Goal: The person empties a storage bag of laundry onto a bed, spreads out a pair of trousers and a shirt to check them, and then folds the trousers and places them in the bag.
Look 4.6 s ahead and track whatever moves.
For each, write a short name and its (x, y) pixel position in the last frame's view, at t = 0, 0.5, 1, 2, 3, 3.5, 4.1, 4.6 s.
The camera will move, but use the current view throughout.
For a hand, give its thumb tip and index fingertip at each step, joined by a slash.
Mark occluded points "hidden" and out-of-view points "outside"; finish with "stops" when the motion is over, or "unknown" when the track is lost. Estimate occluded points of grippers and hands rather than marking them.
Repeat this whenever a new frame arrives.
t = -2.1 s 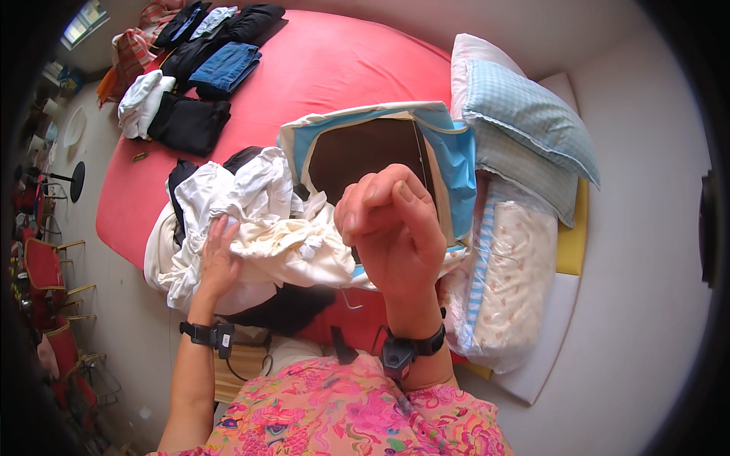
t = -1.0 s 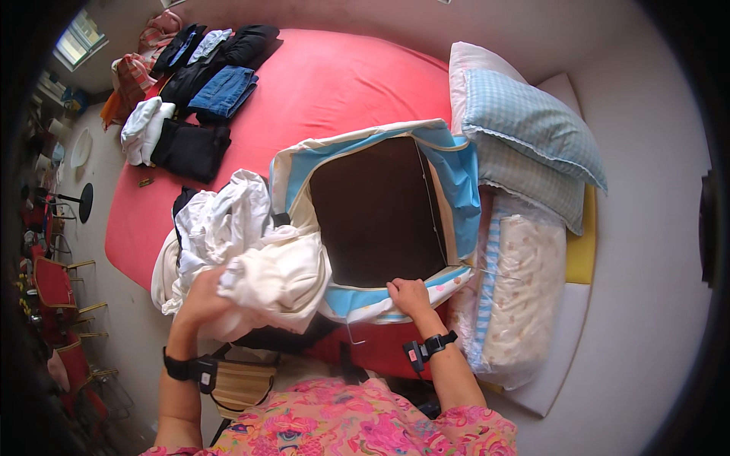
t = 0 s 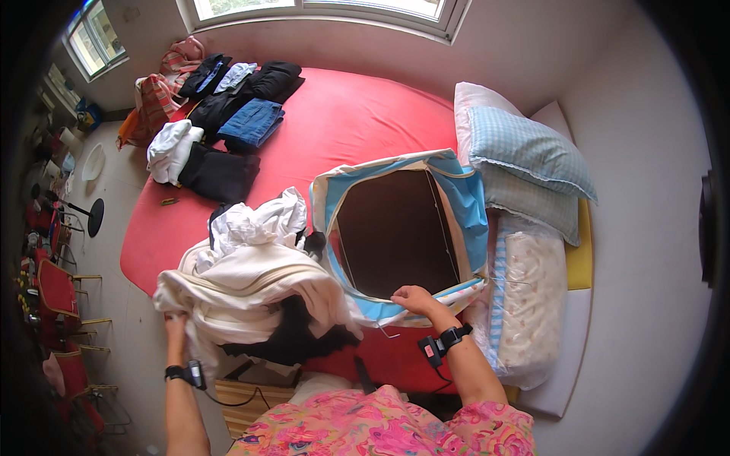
blue and white fabric storage bag: (397, 234) (394, 236) (394, 235) (410, 279) (423, 283) (427, 293) (432, 290) (473, 308)
cream ribbed trousers: (245, 291) (225, 291) (238, 287) (259, 293) stops
left hand: (179, 314)/(176, 308) (150, 281)/(130, 276) (274, 308)/(270, 269) (391, 387)/(401, 380) (490, 328)/(504, 314) (485, 332)/(488, 328) (475, 328)/(481, 328) (518, 324)/(524, 321)
right hand: (391, 300)/(396, 298) (415, 302)/(421, 295) (381, 302)/(386, 301) (429, 385)/(434, 376) (477, 339)/(486, 324) (473, 345)/(480, 343) (475, 354)/(486, 351) (524, 341)/(533, 335)

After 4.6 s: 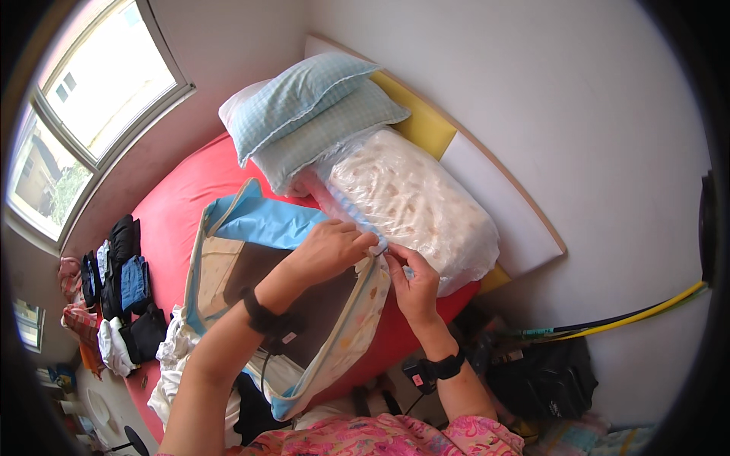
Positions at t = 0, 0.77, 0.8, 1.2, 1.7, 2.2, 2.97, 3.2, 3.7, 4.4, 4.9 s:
blue and white fabric storage bag: (279, 291) (279, 296) (283, 296) (288, 304) (270, 304) (185, 334) (226, 344) (231, 342) (220, 350) (296, 305) (323, 301)
left hand: (364, 253)/(365, 245) (382, 283)/(378, 269) (383, 282)/(375, 268) (373, 294)/(371, 290) (341, 297)/(346, 300) (205, 334)/(220, 332) (308, 364)/(294, 359) (298, 345)/(294, 339) (244, 338)/(250, 340) (412, 350)/(425, 313) (420, 312)/(427, 300)
right hand: (392, 258)/(393, 246) (397, 293)/(397, 281) (398, 293)/(398, 281) (386, 296)/(388, 285) (359, 299)/(360, 290) (243, 328)/(242, 315) (329, 354)/(314, 323) (317, 355)/(306, 307) (301, 302)/(300, 294) (416, 299)/(419, 287) (448, 308)/(451, 298)

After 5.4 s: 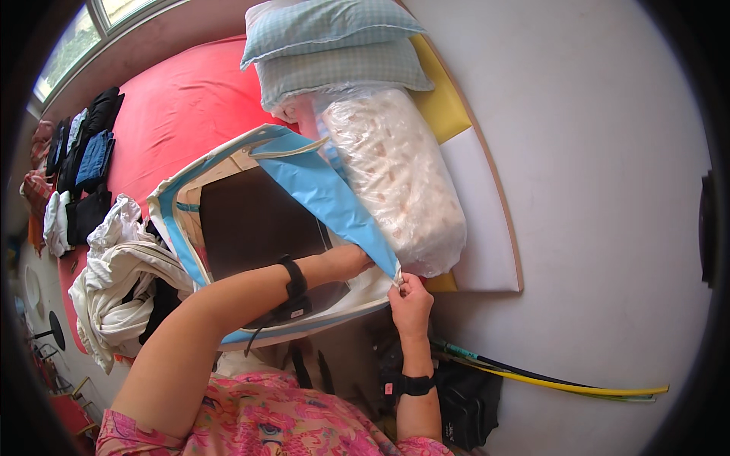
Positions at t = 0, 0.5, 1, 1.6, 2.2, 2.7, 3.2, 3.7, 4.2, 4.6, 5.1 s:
blue and white fabric storage bag: (271, 231) (273, 232) (272, 236) (273, 236) (270, 237) (261, 244) (250, 262) (247, 265) (245, 265) (250, 260) (255, 255)
left hand: (372, 269)/(378, 263) (358, 294)/(360, 292) (370, 299)/(377, 296) (372, 301)/(377, 301) (367, 296)/(378, 294) (210, 333)/(210, 319) (198, 371)/(201, 367) (199, 379)/(204, 376) (206, 367)/(205, 363) (219, 339)/(216, 335) (181, 259)/(161, 227)
right hand: (394, 287)/(397, 277) (393, 288)/(399, 280) (397, 296)/(400, 284) (398, 299)/(401, 283) (392, 300)/(398, 288) (304, 320)/(301, 300) (272, 338)/(269, 338) (243, 368)/(235, 369) (237, 371)/(233, 368) (237, 359)/(234, 361) (210, 241)/(206, 238)

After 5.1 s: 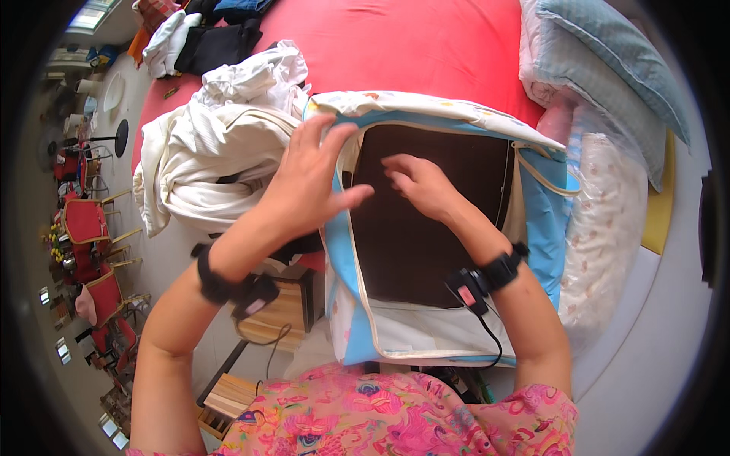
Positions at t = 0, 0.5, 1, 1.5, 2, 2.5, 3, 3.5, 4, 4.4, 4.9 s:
blue and white fabric storage bag: (439, 228) (432, 216) (425, 213) (435, 216) (445, 210) (443, 215) (442, 216) (443, 210) (473, 216) (466, 216) (467, 197)
left hand: (357, 187)/(352, 128) (324, 108)/(331, 85) (300, 98)/(304, 86) (303, 95)/(315, 82) (329, 110)/(316, 62) (352, 180)/(342, 169) (339, 189)/(336, 176) (357, 198)/(364, 179) (385, 230)/(387, 232) (378, 222)/(385, 228) (363, 221)/(365, 230)
right hand: (394, 174)/(386, 164) (378, 125)/(368, 120) (324, 115)/(327, 89) (314, 115)/(318, 105) (348, 93)/(352, 86) (348, 102)/(353, 91) (415, 96)/(386, 93) (507, 112)/(469, 95) (565, 110)/(526, 90) (532, 92)/(493, 84) (473, 56)/(453, 60)

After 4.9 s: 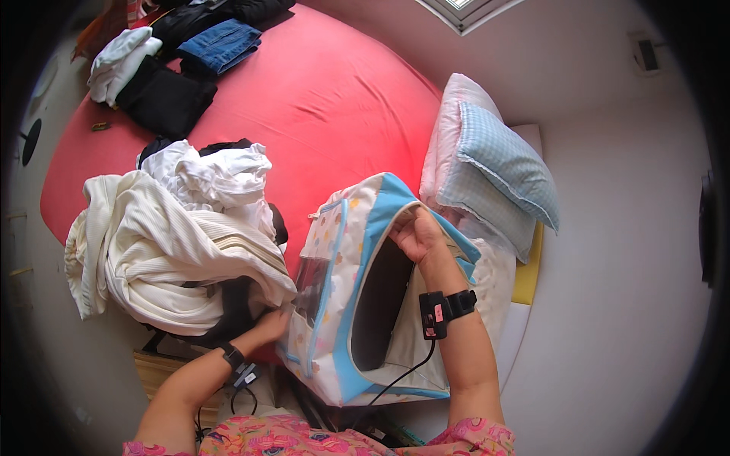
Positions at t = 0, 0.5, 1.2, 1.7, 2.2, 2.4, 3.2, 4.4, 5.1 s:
blue and white fabric storage bag: (376, 291) (392, 299) (371, 294) (368, 297) (377, 299) (374, 295) (380, 227) (432, 130) (556, 301)
left hand: (289, 310)/(287, 316) (337, 308)/(315, 258) (309, 305)/(301, 271) (298, 314)/(293, 270) (322, 371)/(307, 364) (314, 368)/(312, 353) (296, 309)/(302, 293) (104, 368)/(107, 322) (413, 378)/(423, 378)
right hand: (410, 199)/(393, 198) (445, 319)/(465, 303) (413, 340)/(425, 326) (416, 337)/(424, 317) (435, 270)/(450, 246) (437, 264)/(438, 257) (475, 183)/(474, 188) (655, 169)/(644, 173) (646, 316)/(641, 312)

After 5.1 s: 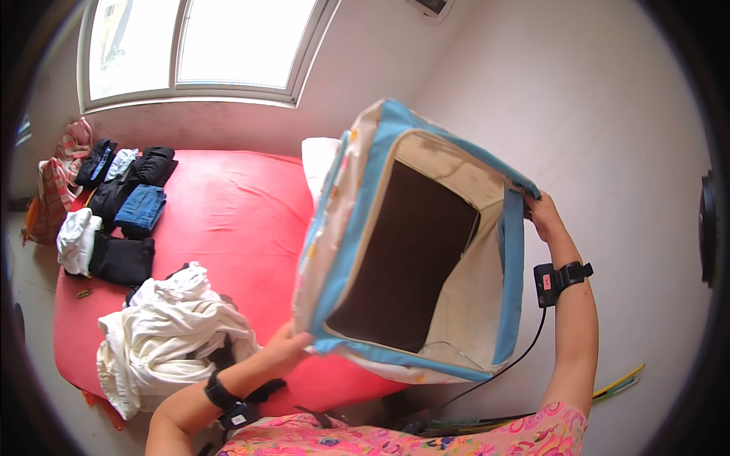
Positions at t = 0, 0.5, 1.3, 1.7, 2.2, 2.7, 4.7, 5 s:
blue and white fabric storage bag: (411, 245) (457, 271) (427, 249) stops
cream ribbed trousers: (165, 340) (165, 340) (165, 340) (165, 340) (148, 361) (149, 352) (156, 373) (161, 389)
pile of white and black clothes: (180, 291) (180, 291) (180, 291) (180, 291) (162, 305) (169, 299) (160, 304) (160, 304)
left hand: (315, 338)/(324, 337) (427, 325)/(432, 331) (353, 347)/(345, 339) (201, 408)/(203, 405) (165, 414)/(163, 410) (155, 392)/(154, 387) (201, 420)/(192, 412) (184, 421)/(182, 419)
right hand: (523, 189)/(517, 191) (525, 212)/(532, 192) (402, 368)/(397, 365) (349, 390)/(348, 382) (239, 293)/(231, 302) (246, 309)/(245, 311) (219, 303)/(214, 306) (213, 381)/(200, 373)

